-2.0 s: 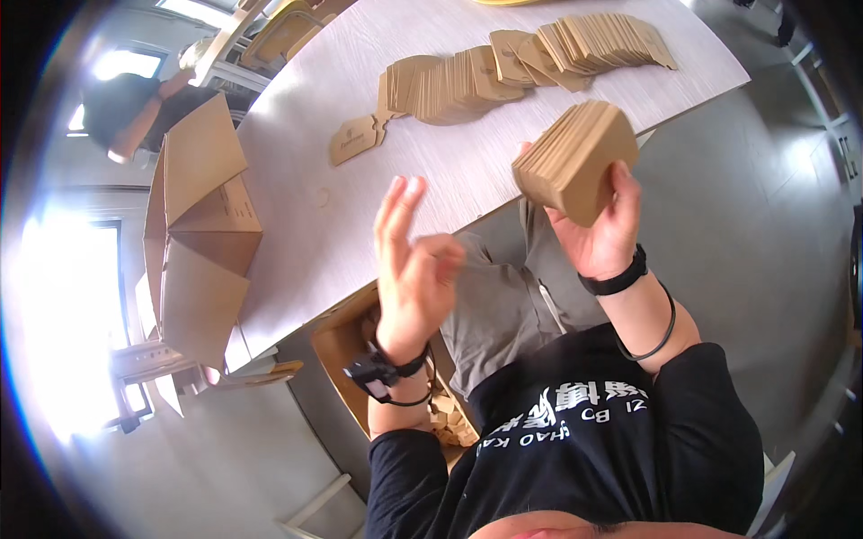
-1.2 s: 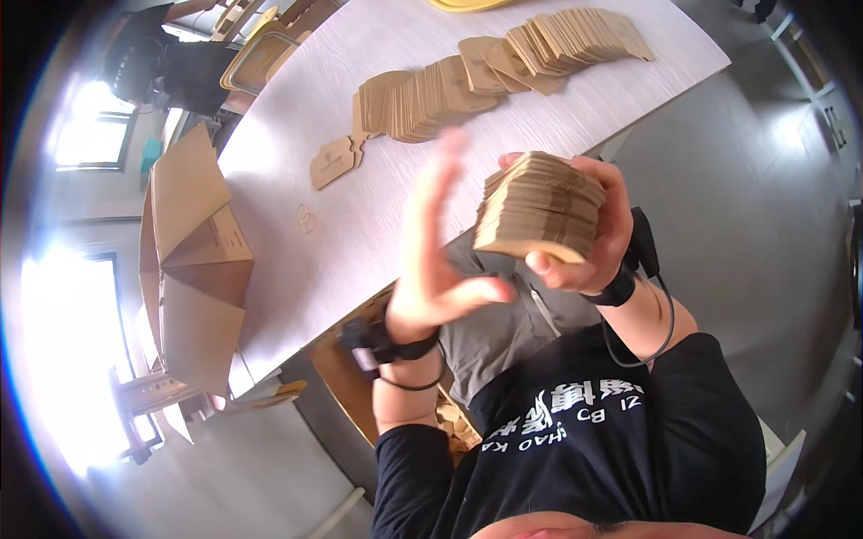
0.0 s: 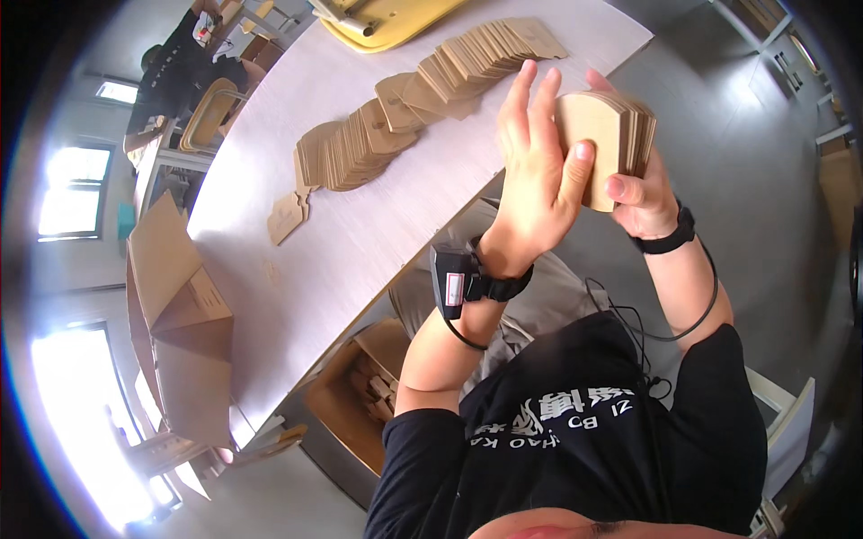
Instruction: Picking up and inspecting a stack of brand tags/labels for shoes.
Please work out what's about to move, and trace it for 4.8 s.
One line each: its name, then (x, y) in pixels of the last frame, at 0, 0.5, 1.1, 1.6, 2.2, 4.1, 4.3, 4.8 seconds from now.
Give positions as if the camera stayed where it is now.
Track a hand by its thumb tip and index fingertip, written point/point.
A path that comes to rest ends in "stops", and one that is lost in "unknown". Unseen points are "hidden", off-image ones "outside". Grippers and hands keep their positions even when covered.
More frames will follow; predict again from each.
stack of flat brown cardboard sleeves: (605, 146) (658, 157) (653, 121) (552, 8) (522, 32) (557, 25) (547, 24) (556, 31)
fanned row of flat brown cardboard sleeves: (405, 105) (405, 105) (386, 111) stops
left hand: (588, 144)/(549, 74) (603, 66)/(595, 26) (539, 74)/(517, 36) (504, 201)/(525, 151) (524, 190)/(536, 132) (305, 228)/(278, 197) (292, 240)/(276, 210) (299, 227)/(277, 202)
right hand: (612, 180)/(589, 78) (692, 182)/(640, 117) (677, 149)/(640, 77) (555, 22)/outside (518, 19)/outside outside outside (596, 11)/(587, 4)

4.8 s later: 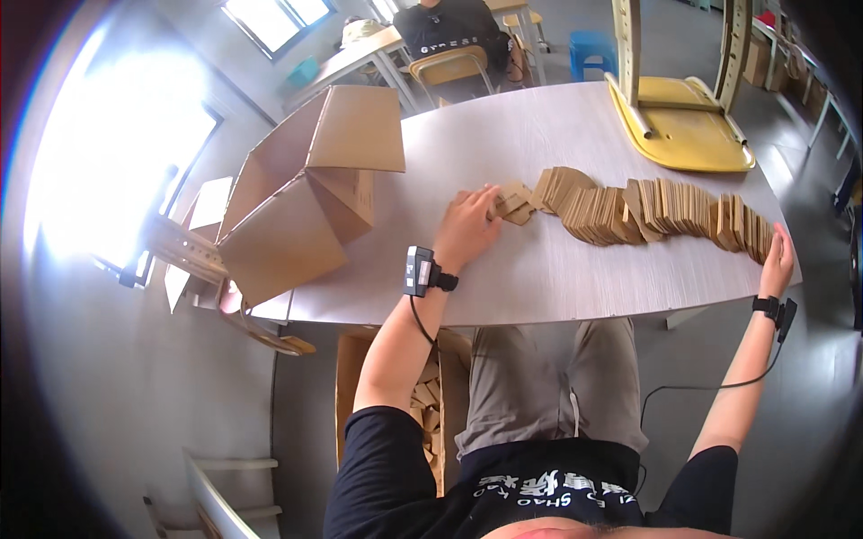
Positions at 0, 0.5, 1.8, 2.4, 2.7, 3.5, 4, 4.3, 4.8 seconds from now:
small brown cardboard pillow box: (507, 202) (499, 201) (480, 182) (605, 337) (576, 377) (545, 357) (541, 364) (525, 316) (531, 303)
left hand: (495, 219)/(496, 186) (580, 224)/(578, 175) (460, 193)/(462, 183) (576, 409)/(575, 327) (581, 403)/(592, 332) (556, 403)/(556, 334) (557, 407)/(560, 347) (549, 349)/(554, 313) (547, 346)/(552, 283)
right hand: (778, 234)/(776, 223) (767, 225)/(767, 216) (748, 278)/(750, 244) (613, 314)/(595, 316) (563, 348)/(535, 342) (571, 356)/(541, 311) (591, 344)/(554, 309) (574, 306)/(523, 280) (544, 293)/(509, 263)

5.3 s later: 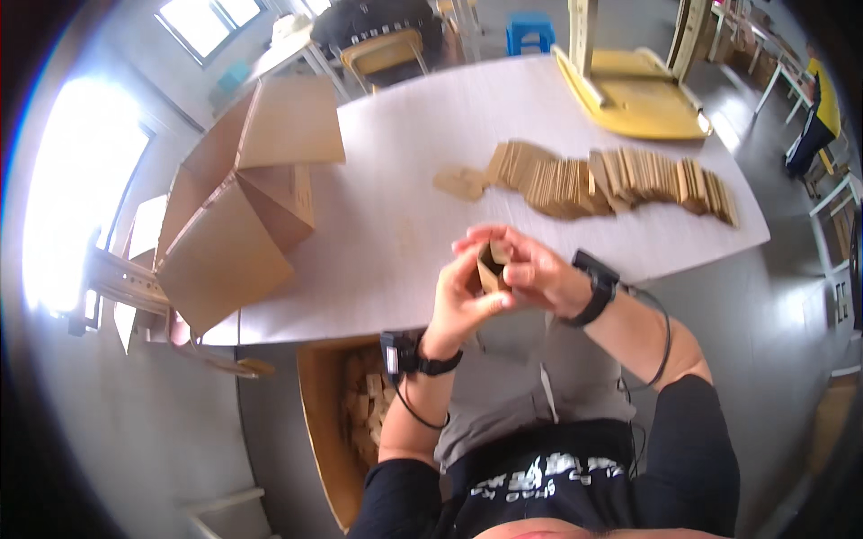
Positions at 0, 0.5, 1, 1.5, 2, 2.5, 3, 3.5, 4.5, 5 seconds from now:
small brown cardboard pillow box: (494, 268) (507, 278) (505, 279) (514, 292) (514, 304) (504, 273) (499, 264) (481, 259) (388, 375) hidden
left hand: (514, 302)/(501, 246) (523, 299)/(513, 245) (528, 323)/(525, 256) (532, 332)/(532, 263) (521, 357)/(541, 279) (541, 307)/(507, 235) (486, 258)/(486, 249) (468, 258)/(471, 233) (405, 371)/(395, 344) (380, 429)/(343, 398)
right hand: (504, 272)/(469, 234) (506, 267)/(477, 240) (512, 300)/(512, 285) (528, 312)/(524, 290) (536, 315)/(528, 295) (518, 285)/(507, 269) (503, 248)/(487, 237) (489, 248)/(483, 225) (447, 227)/(442, 184) (448, 183)/(443, 170)

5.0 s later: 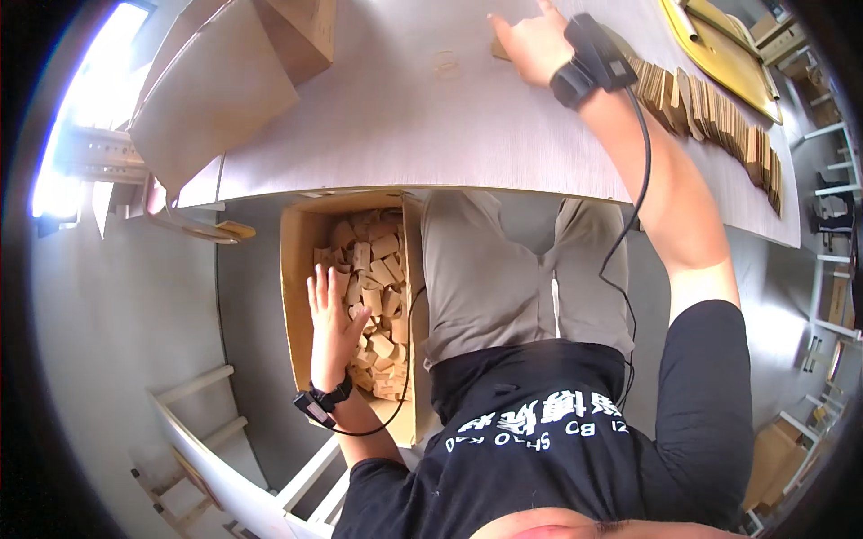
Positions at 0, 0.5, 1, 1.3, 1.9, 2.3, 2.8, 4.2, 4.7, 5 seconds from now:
small brown cardboard pillow box: (503, 49) (524, 181) (593, 204) (566, 233) (596, 293) (600, 282) (586, 275) (593, 281) (574, 278) (575, 284)
left hand: (364, 310)/(329, 270) (501, 229)/(504, 169) (557, 272)/(561, 175) (560, 319)/(583, 187) (548, 330)/(563, 230) (552, 321)/(561, 234) (567, 316)/(580, 256) (587, 326)/(606, 267) (576, 329)/(588, 258) (577, 322)/(589, 258)
right hand: (508, 44)/(503, 31) (566, 208)/(543, 174) (616, 197)/(621, 190) (588, 240)/(572, 234) (575, 281)/(585, 261) (584, 276)/(606, 278) (601, 277)/(604, 275) (615, 277)/(568, 228) (589, 289)/(556, 238) (572, 282)/(554, 239)

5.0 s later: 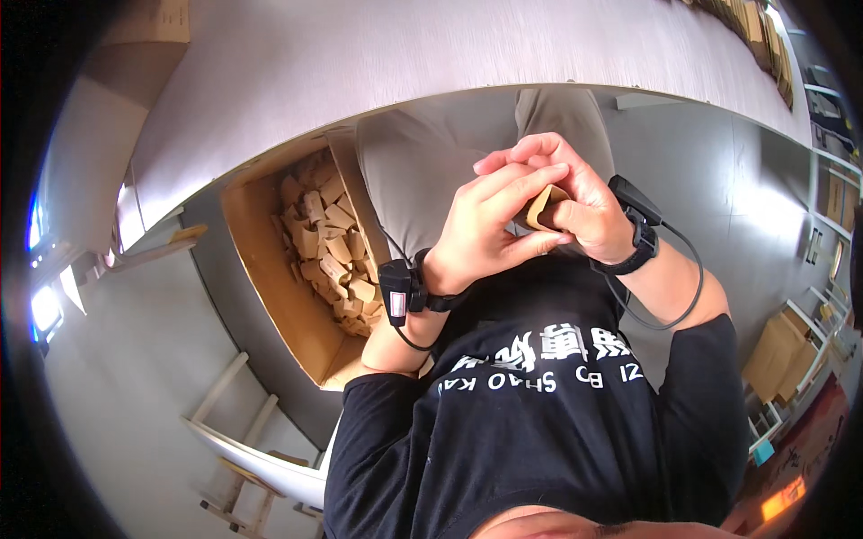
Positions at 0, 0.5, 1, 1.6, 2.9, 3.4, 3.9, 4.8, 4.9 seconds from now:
stack of flat brown cardboard sleeves: (774, 57) (774, 57) (774, 57) (774, 57) (774, 57) (774, 57) (774, 57) (733, 15) (729, 10)
fanned row of flat brown cardboard sleeves: (725, 12) (725, 12) (725, 12) (725, 12) (725, 12) (725, 12) (725, 12) outside outside
small brown cardboard pillow box: (545, 210) (545, 181) (518, 155) (479, 32) (445, 75) (395, 71) hidden hidden hidden
left hand: (558, 247)/(561, 165) (560, 254)/(561, 124) (553, 225)/(504, 98) (436, 8)/(437, 1) (483, 44)/(489, 4) (426, 81)/(439, 46) (294, 241)/(293, 229) outside outside
right hand: (540, 204)/(506, 148) (563, 223)/(563, 186) (545, 209)/(537, 167) outside (426, 69)/(412, 48) (452, 57)/(420, 4) unknown

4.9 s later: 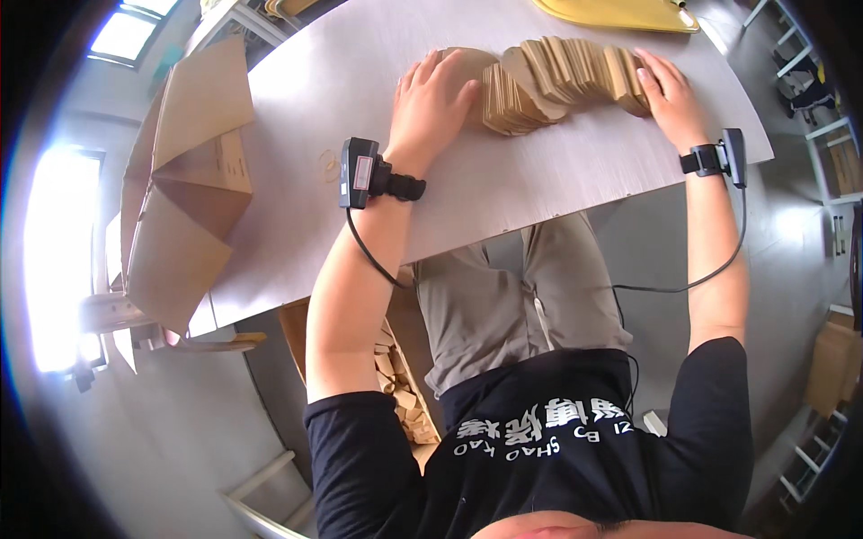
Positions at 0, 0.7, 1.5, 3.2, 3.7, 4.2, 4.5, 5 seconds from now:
stack of flat brown cardboard sleeves: (626, 80) (555, 42) (500, 113) stops
fanned row of flat brown cardboard sleeves: (531, 86) (452, 51) (389, 105) stops
small brown cardboard pillow box: hidden hidden hidden (582, 337) (524, 334) (487, 300) (495, 307) (533, 288)
left hand: (471, 84)/(453, 52) (376, 43)/(374, 21) (401, 7)/outside (592, 364)/(592, 300) (544, 374)/(544, 303) (506, 327)/(498, 264) (509, 335)/(505, 276) (539, 317)/(530, 262)
right hand: (641, 71)/(639, 50) (571, 40)/(583, 8) (605, 117)/(619, 9) (597, 330)/(604, 317) (537, 324)/(541, 317) (505, 300)/(512, 293) (520, 312)/(522, 306) (609, 272)/(518, 221)

